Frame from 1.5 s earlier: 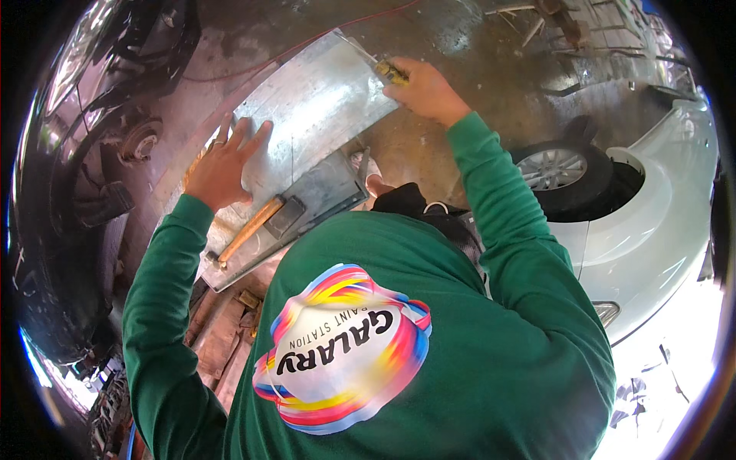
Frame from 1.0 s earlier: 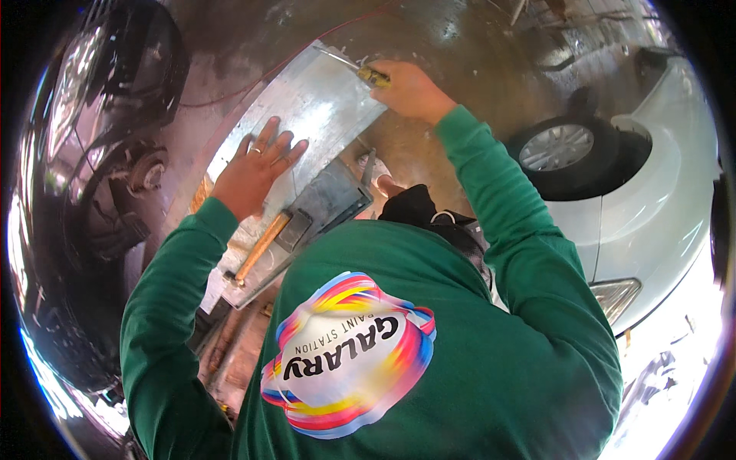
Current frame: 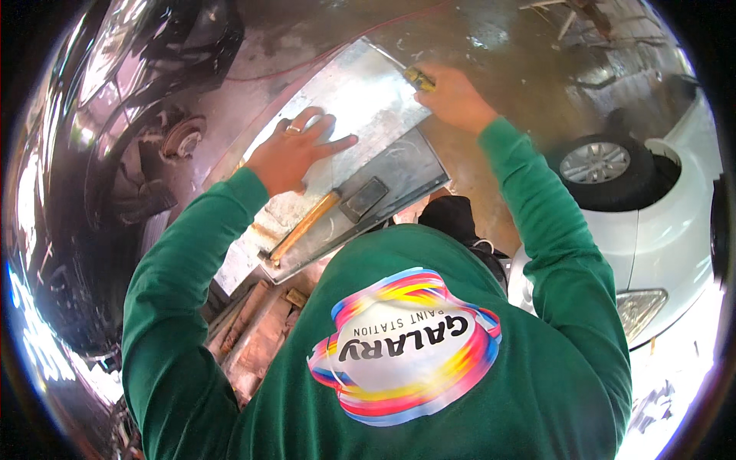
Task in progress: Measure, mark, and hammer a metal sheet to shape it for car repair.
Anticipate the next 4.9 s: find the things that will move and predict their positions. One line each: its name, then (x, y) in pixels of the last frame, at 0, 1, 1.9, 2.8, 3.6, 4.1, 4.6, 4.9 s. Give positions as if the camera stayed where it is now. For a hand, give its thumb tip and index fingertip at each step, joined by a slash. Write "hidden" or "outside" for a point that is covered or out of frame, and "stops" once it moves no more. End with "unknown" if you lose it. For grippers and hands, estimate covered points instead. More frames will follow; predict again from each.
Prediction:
yellow-handled screwdriver: (406, 71) (427, 76) (440, 80) (435, 37) (632, 154) (626, 171) (514, 125) (478, 109)
clear plastic sheet: (339, 121) (350, 120) (358, 122) (348, 83) (518, 166) (516, 171) (424, 178) (394, 192)
wooden-handled hammer: (301, 228) (301, 228) (301, 228) (301, 228) (320, 226) (349, 204) (258, 135) (271, 145)
flat black rectangular block: (363, 199) (363, 199) (363, 199) (363, 199) (363, 199) (317, 162) (279, 132) (277, 136)
left hand: (299, 191)/(356, 139) (308, 172)/(379, 130) (336, 173)/(358, 104) (285, 124)/(300, 96) (337, 230)/(325, 209) (375, 212)/(364, 190) (277, 150)/(267, 129) (287, 149)/(271, 121)
right hand: (420, 95)/(413, 72) (423, 103)/(430, 94) (427, 99)/(430, 94) (414, 53)/(425, 51) (621, 151)/(620, 151) (613, 173)/(614, 173) (499, 136)/(503, 135) (465, 126)/(471, 130)

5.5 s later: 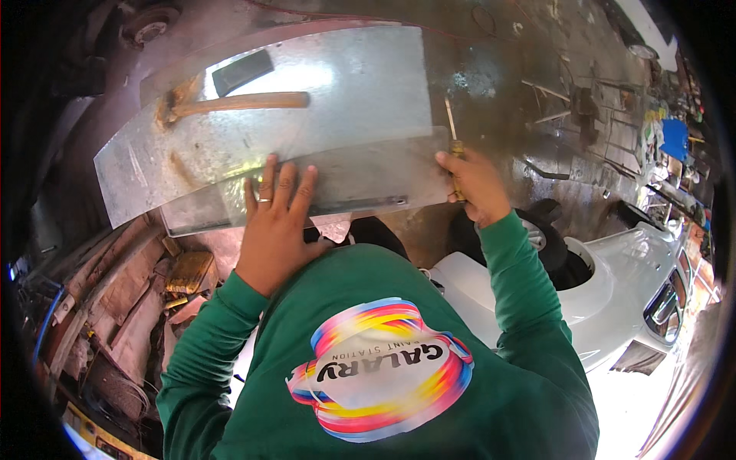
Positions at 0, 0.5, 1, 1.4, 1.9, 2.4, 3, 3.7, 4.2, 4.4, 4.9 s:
yellow-handled screwdriver: (455, 141) (441, 106) (435, 94) (420, 99) (402, 110) (404, 110) (409, 111) (406, 111) (410, 111) (412, 109) (418, 107)
clear plastic sheet: (351, 178) (352, 179) (358, 176) (354, 180) (360, 179) (364, 176) (371, 176) (344, 185) (347, 180) stops
left hand: (319, 244)/(314, 171) (352, 195)/(318, 149) (363, 142)/(276, 161) (368, 140)/(276, 164) (367, 143)/(275, 166) (367, 146)/(278, 167) (374, 146)/(284, 167) (375, 143)/(283, 171) (331, 157)/(247, 174) (314, 162)/(232, 175) (301, 164)/(219, 181)
right hand: (439, 156)/(441, 163) (431, 124)/(440, 123) (435, 118)/(440, 101) (434, 126)/(420, 102) (423, 128)/(407, 105) (425, 127)/(407, 104) (431, 130)/(413, 105) (424, 125)/(409, 103) (427, 124)/(412, 103) (427, 127)/(413, 103) (434, 127)/(417, 102)

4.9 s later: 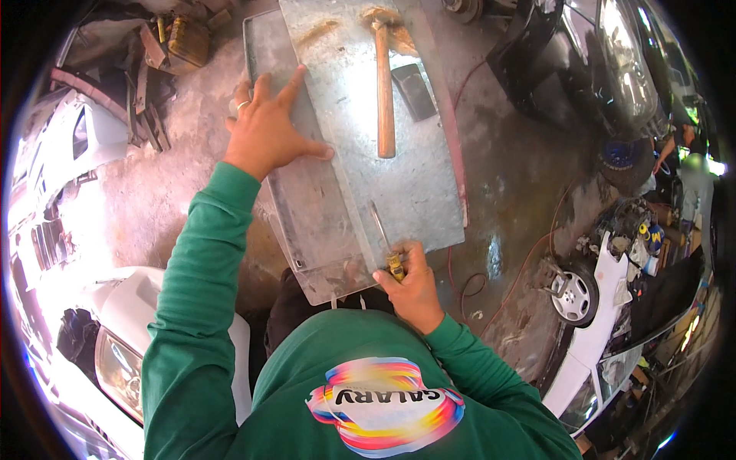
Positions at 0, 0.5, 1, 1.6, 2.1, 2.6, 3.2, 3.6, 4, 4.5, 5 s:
yellow-handled screwdriver: (391, 254) (390, 252) (389, 251) (385, 247) (384, 246) (383, 245) (383, 243) (383, 244) (384, 243) (386, 245) (381, 188)
left hand: (320, 155)/(302, 71) (318, 153)/(299, 69) (318, 173)/(309, 91) (326, 192)/(306, 108) (329, 200)/(306, 112) stops
right hand: (377, 273)/(396, 253) (378, 273)/(397, 251) (376, 270)/(396, 249) (374, 269)/(391, 249) (376, 267)/(391, 247) (375, 265)/(390, 246) (371, 268)/(390, 247) (372, 268)/(391, 246) (374, 264)/(390, 245) (376, 268)/(393, 245) (395, 212)/(387, 183)

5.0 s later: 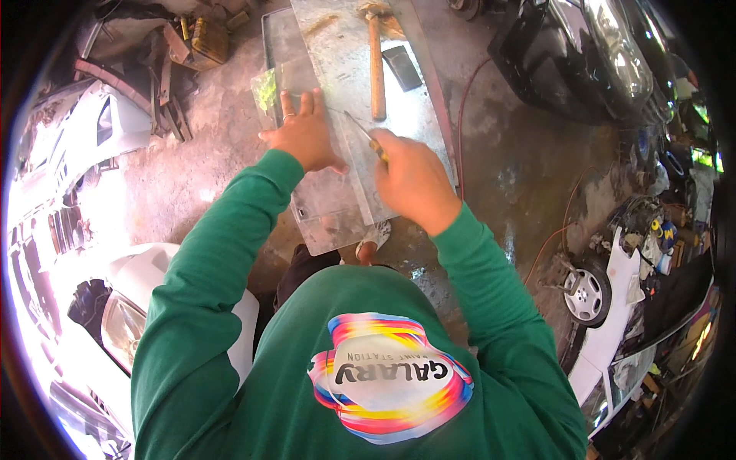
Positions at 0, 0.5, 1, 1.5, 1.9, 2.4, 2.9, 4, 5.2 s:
yellow-handled screwdriver: (373, 141) (353, 94) (355, 100) (368, 138) (378, 179) (391, 216) (401, 238) hidden (403, 158)
right hand: (385, 162)/(378, 138) (365, 102)/(360, 96) (366, 113)/(362, 104) (381, 154)/(375, 140) (393, 197)/(386, 184) (403, 240)/(399, 226) (415, 260)/(408, 246) (344, 116)/(348, 109) (422, 171)/(411, 157)

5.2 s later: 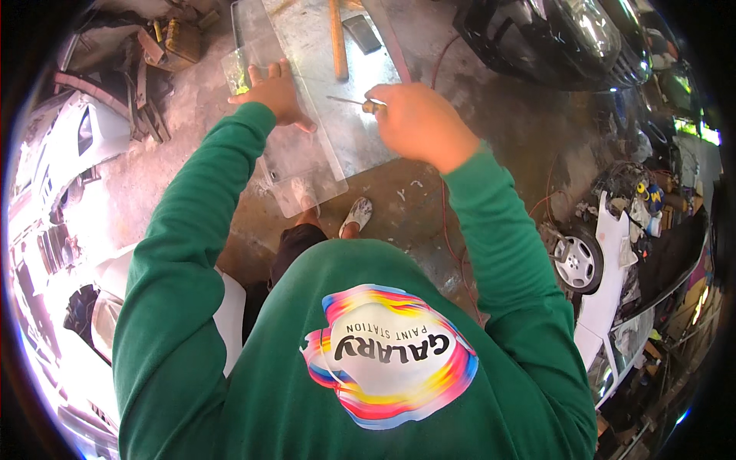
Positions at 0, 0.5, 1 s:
yellow-handled screwdriver: (365, 105) (313, 53) (328, 97)
right hand: (384, 114)/(373, 105) (322, 66)/(322, 62) (342, 116)/(338, 110)

